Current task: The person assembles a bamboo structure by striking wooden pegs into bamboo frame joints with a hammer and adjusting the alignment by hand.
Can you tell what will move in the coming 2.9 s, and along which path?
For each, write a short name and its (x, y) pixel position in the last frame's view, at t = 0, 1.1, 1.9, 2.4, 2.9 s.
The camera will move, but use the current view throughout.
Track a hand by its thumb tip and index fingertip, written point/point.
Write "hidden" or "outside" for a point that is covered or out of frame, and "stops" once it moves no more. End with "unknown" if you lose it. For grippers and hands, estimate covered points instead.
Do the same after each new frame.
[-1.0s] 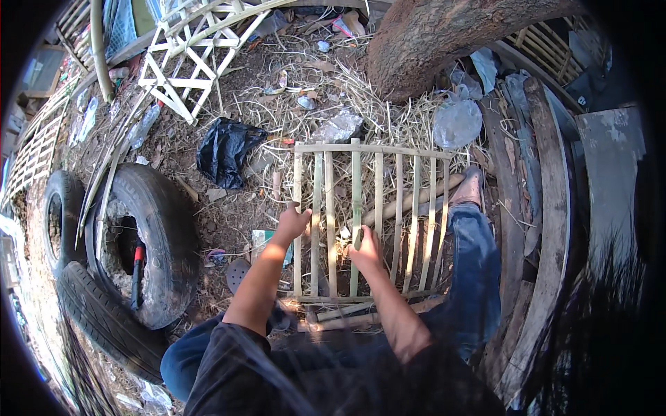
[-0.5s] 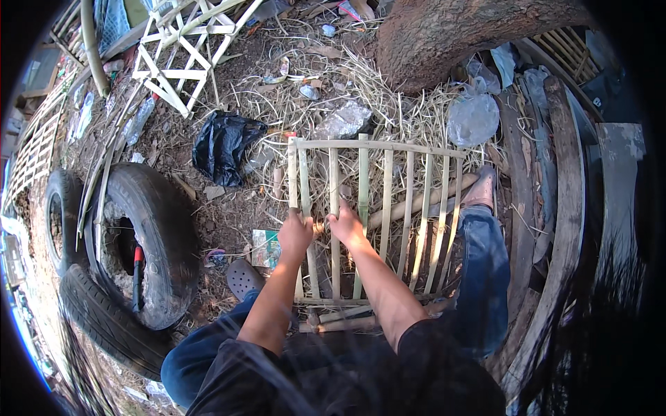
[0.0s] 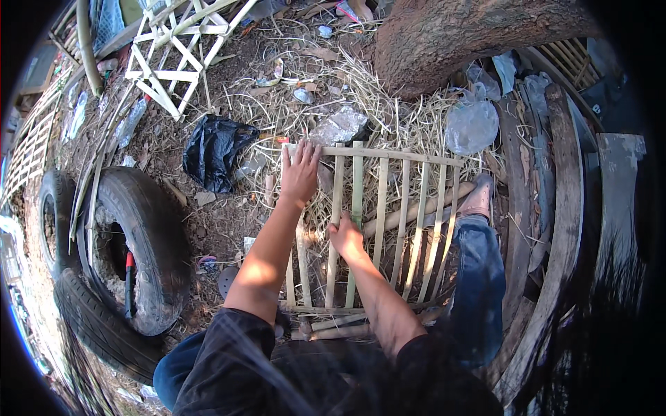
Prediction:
left hand: (312, 170)/(317, 144) (305, 162)/(315, 143) (310, 228)/(297, 218) (315, 229)/(303, 220) (310, 229)/(292, 216)

